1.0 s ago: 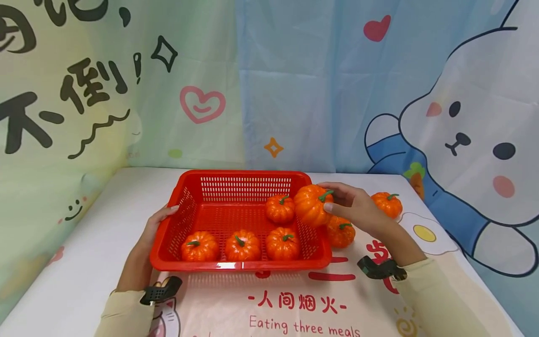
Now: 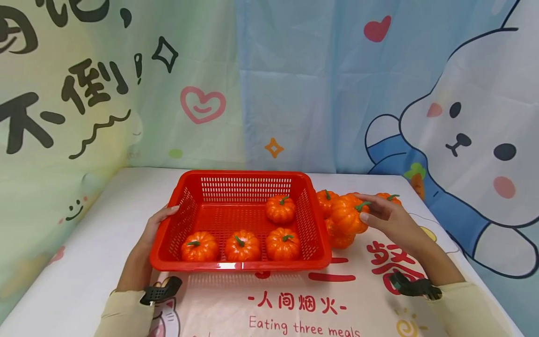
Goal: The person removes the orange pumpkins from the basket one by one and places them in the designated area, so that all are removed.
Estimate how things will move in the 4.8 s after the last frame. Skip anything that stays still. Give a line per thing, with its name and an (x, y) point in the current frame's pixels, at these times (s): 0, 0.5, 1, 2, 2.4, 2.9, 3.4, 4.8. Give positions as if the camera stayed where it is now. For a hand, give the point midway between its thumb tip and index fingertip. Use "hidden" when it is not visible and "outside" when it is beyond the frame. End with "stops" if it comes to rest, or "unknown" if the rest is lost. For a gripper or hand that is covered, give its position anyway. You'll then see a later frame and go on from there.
orange pumpkin: (349, 214) (365, 221) (372, 228) (374, 233) stops
right hand: (362, 203) (376, 211) (382, 217) (384, 222) stops

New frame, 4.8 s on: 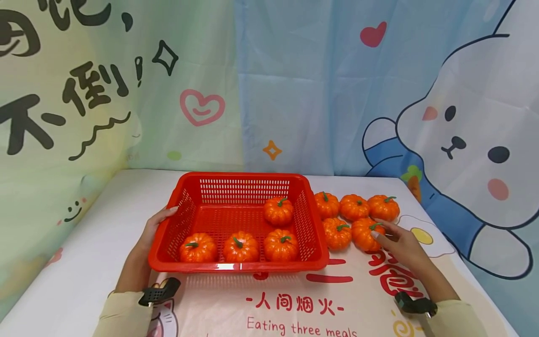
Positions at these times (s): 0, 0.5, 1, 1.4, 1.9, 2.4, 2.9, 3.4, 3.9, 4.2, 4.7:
right hand: (378, 224) (383, 222) (391, 212) (385, 202) (372, 198) (356, 193) (340, 190) (321, 182) (300, 180) (288, 179) (280, 185)

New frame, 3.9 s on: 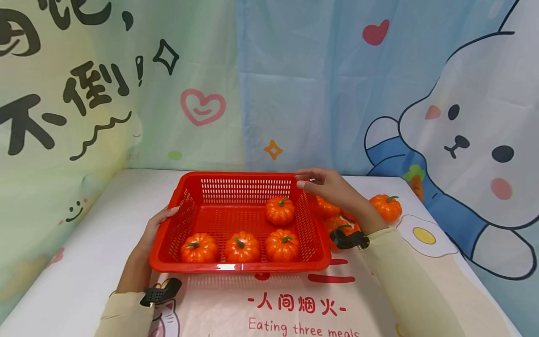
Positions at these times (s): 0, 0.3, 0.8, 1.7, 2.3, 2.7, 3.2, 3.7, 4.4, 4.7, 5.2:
orange pumpkin: (280, 211) (280, 211) (280, 211) (272, 216) (276, 217) (268, 221) (264, 220) (261, 212) (266, 200) (267, 200) (274, 198)
right hand: (302, 179) (290, 179) (281, 184) (269, 192) (273, 201) (273, 209) (270, 209) (270, 200) (277, 189) (279, 189) (286, 188)

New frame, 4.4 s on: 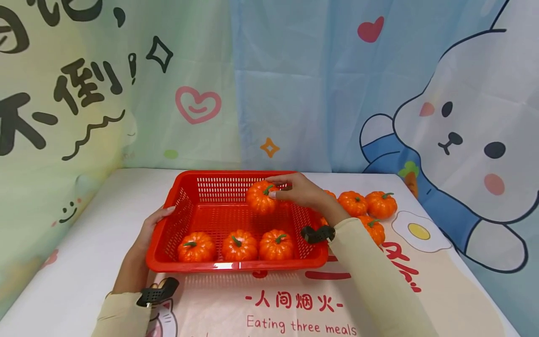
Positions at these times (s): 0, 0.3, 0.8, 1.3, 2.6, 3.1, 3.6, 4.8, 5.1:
orange pumpkin: (263, 198) (264, 198) (270, 197) (278, 201) (338, 203) (359, 207) (383, 210) (399, 223) (399, 228)
right hand: (274, 187) (275, 187) (283, 186) (291, 190) (352, 193) (374, 198) (397, 204) (413, 217) (414, 222)

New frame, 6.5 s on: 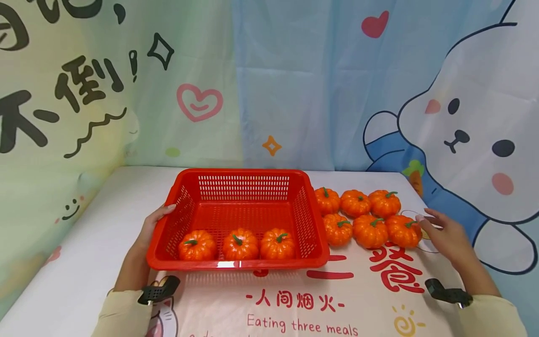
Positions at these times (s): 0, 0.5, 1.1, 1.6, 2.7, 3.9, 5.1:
right hand: (423, 212) (406, 197) (373, 192) (345, 184) (282, 182) (216, 207) (204, 227)

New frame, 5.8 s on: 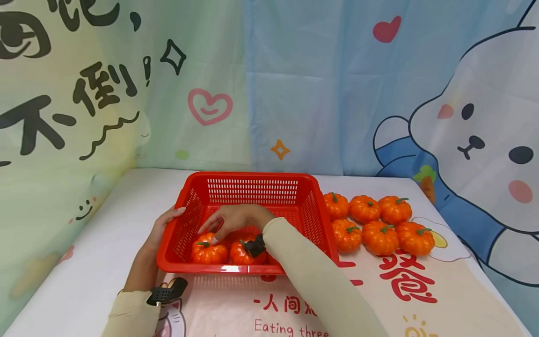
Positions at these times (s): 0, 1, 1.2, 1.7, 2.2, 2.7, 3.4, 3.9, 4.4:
orange pumpkin: (210, 250) (209, 247) (208, 243) (216, 235) (224, 227) (234, 220) (262, 216) (284, 216) (301, 220)
right hand: (214, 237) (213, 234) (213, 230) (223, 221) (231, 213) (243, 206) (272, 200) (295, 200) (312, 204)

